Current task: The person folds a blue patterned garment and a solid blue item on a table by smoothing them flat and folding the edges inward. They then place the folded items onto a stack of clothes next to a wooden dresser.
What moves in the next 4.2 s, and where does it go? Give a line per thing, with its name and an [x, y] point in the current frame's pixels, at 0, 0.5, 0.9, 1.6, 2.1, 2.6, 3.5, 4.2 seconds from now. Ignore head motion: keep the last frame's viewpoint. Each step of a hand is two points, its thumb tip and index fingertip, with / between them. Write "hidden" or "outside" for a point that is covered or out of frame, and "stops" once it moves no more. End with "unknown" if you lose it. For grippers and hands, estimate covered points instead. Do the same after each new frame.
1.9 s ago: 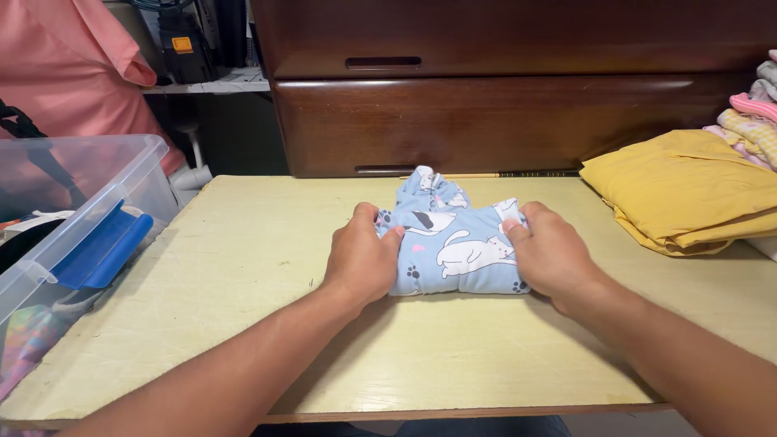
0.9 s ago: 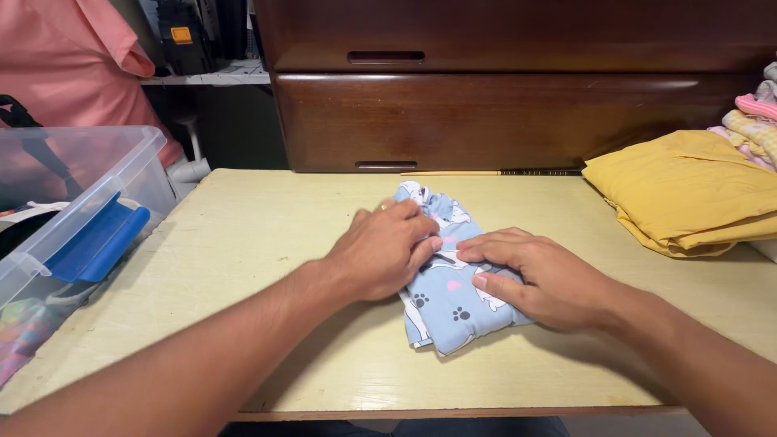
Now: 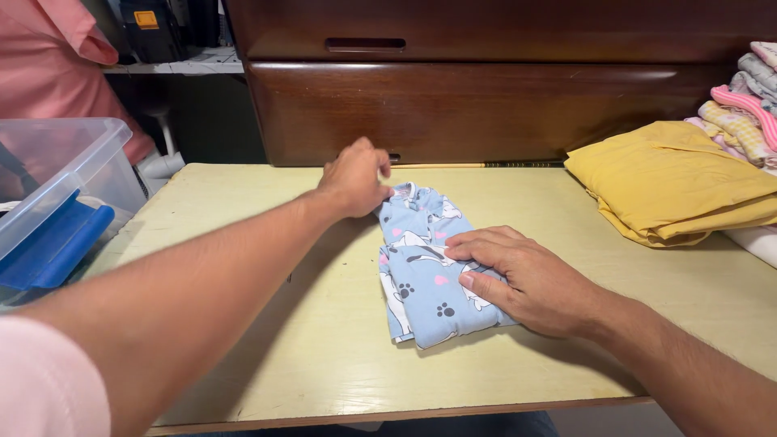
blue cat-print garment: [435, 269] [432, 267] [444, 271] [459, 228] [436, 209] [427, 207] [428, 203] [446, 217]
left hand: [393, 188]/[386, 178] [417, 236]/[418, 212] [403, 370]/[428, 253] [409, 243]/[401, 240] [386, 181]/[385, 203] [381, 203]/[389, 180] [408, 192]/[392, 169] [426, 220]/[413, 179]
right hand: [468, 280]/[449, 254] [452, 279]/[445, 253] [529, 338]/[477, 259] [513, 242]/[493, 203] [475, 186]/[474, 203] [452, 188]/[477, 176] [438, 190]/[445, 186] [444, 213]/[450, 178]

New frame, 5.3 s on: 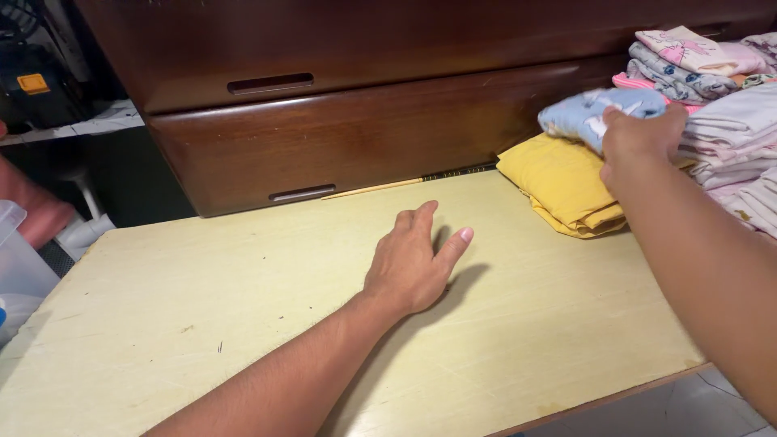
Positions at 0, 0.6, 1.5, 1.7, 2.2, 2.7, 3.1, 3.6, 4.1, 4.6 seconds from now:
blue cat-print garment: [592, 114] [595, 125] [600, 162] stops
solid light blue cloth: hidden hidden hidden outside outside outside outside outside [263, 269] [356, 282]
left hand: [465, 234]/[427, 204] [476, 249]/[434, 209] [351, 250]/[338, 196] [226, 223]/[197, 164] outside outside outside [109, 142]/[111, 117] [324, 168]/[329, 146] [374, 186]/[375, 195]
right hand: [605, 116]/[669, 110] [591, 122]/[650, 128] [430, 159]/[439, 139] [262, 242]/[251, 205] outside outside outside [105, 177]/[93, 148] [342, 64]/[335, 88] [409, 102]/[393, 133]

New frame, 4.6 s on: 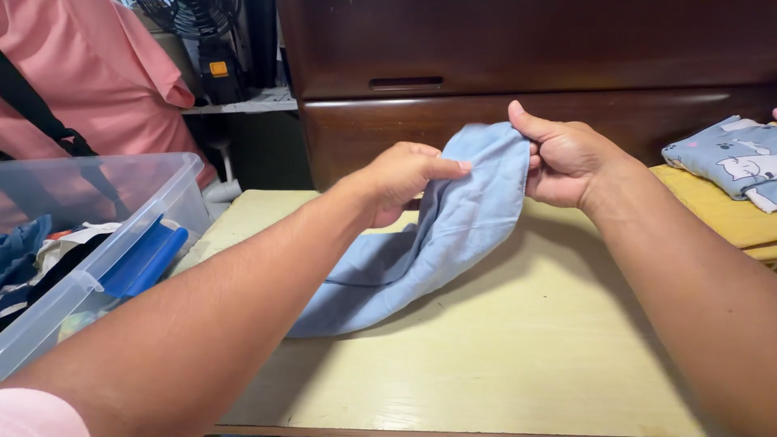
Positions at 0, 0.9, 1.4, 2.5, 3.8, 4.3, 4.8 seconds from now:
solid light blue cloth: [437, 249] [422, 266] [430, 232] [447, 279] [410, 203] [417, 213] [427, 228]
left hand: [465, 167]/[463, 177] [449, 183]/[448, 178] [403, 250]/[431, 226] [392, 311]/[385, 295] [307, 153]/[311, 157] [331, 135]/[337, 137] [403, 179]/[403, 157]
right hand: [512, 93]/[493, 120] [483, 170]/[456, 136] [534, 85]/[505, 82] [532, 233]/[535, 215] [484, 115]/[476, 117] [461, 162]/[442, 152] [411, 118]/[410, 116]

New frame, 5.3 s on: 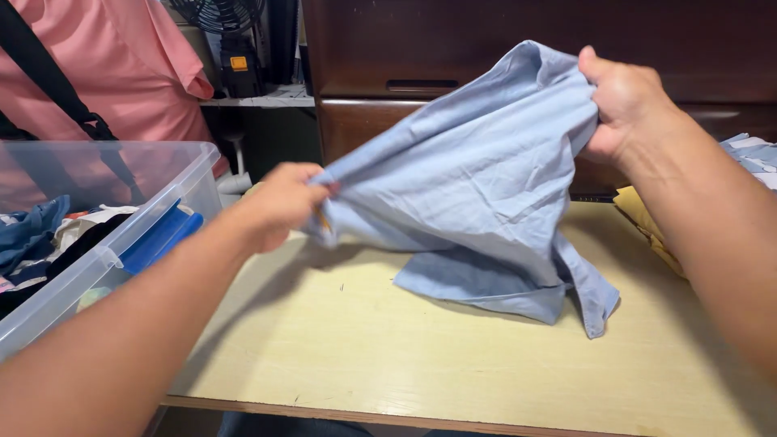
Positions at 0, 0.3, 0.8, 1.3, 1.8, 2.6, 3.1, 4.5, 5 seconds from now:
solid light blue cloth: [474, 194] [456, 223] [404, 166] [445, 281] [448, 303] [468, 314] [462, 309] [454, 281] [455, 257]
left hand: [341, 193]/[344, 200] [316, 190]/[320, 184] [257, 26]/[269, 5] [318, 167]/[320, 142] [344, 201]/[338, 168] [421, 277]/[382, 258] [403, 234]/[390, 207] [337, 395]/[358, 354] [342, 263]/[339, 269]
right hand: [579, 50]/[537, 67] [578, 100]/[546, 137] [620, 79]/[605, 60] [570, 173]/[552, 161] [523, 207]/[531, 183] [509, 259]/[523, 236] [500, 226]/[502, 202] [598, 400]/[583, 361] [642, 309]/[602, 282]

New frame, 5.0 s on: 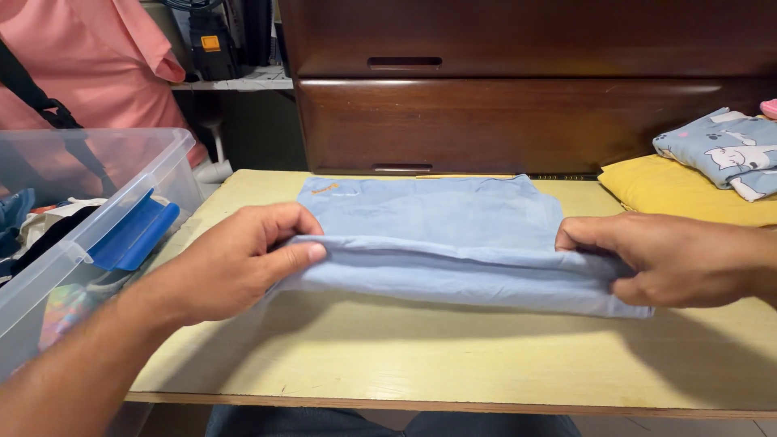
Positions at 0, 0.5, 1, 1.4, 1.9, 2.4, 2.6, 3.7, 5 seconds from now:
solid light blue cloth: [439, 243] [449, 204] [449, 260] [458, 264] [445, 242] [448, 245] [442, 232] [430, 225] [434, 276]
left hand: [322, 254]/[320, 260] [296, 180]/[292, 176] [324, 243]/[319, 240] [318, 197]/[318, 214] [304, 182]/[311, 201] [310, 181]/[318, 194] [301, 180]/[304, 196] [322, 179]/[302, 167] [411, 274]/[402, 246]
right hand: [625, 288]/[586, 263] [575, 159]/[566, 152] [550, 239]/[538, 231] [573, 193]/[565, 210] [540, 198]/[536, 204] [554, 166]/[546, 182] [549, 166]/[551, 180] [517, 170]/[539, 161] [481, 249]/[477, 237]

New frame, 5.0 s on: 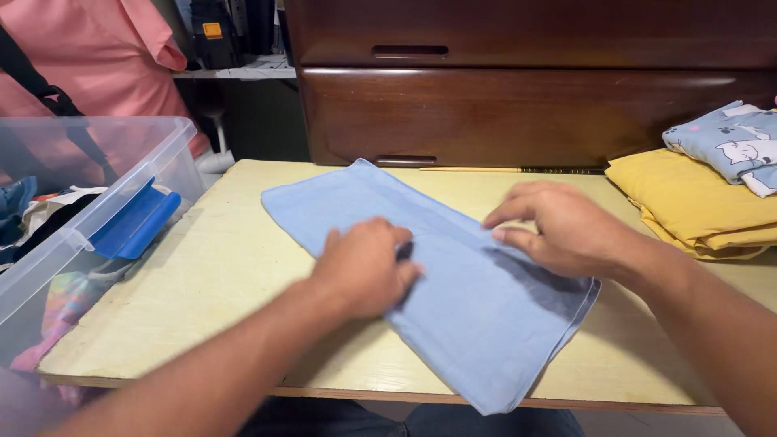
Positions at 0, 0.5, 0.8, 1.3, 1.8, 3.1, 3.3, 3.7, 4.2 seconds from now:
solid light blue cloth: [437, 269] [486, 281] [482, 283] [467, 282] [461, 248] [470, 246] [470, 249] [466, 249] [454, 244]
left hand: [413, 267]/[404, 239] [467, 307]/[470, 248] [433, 306]/[454, 276] [393, 371]/[406, 362] [404, 357]/[427, 311] [402, 254]/[397, 227] [392, 263]/[425, 232] [402, 269]/[383, 219] [411, 258]/[394, 212]
right hand: [484, 242]/[480, 231] [507, 309]/[507, 269] [569, 318]/[532, 294] [606, 365]/[572, 351] [551, 224]/[525, 220] [538, 246]/[524, 211] [531, 249]/[511, 228] [524, 255]/[516, 230] [517, 247]/[518, 220]

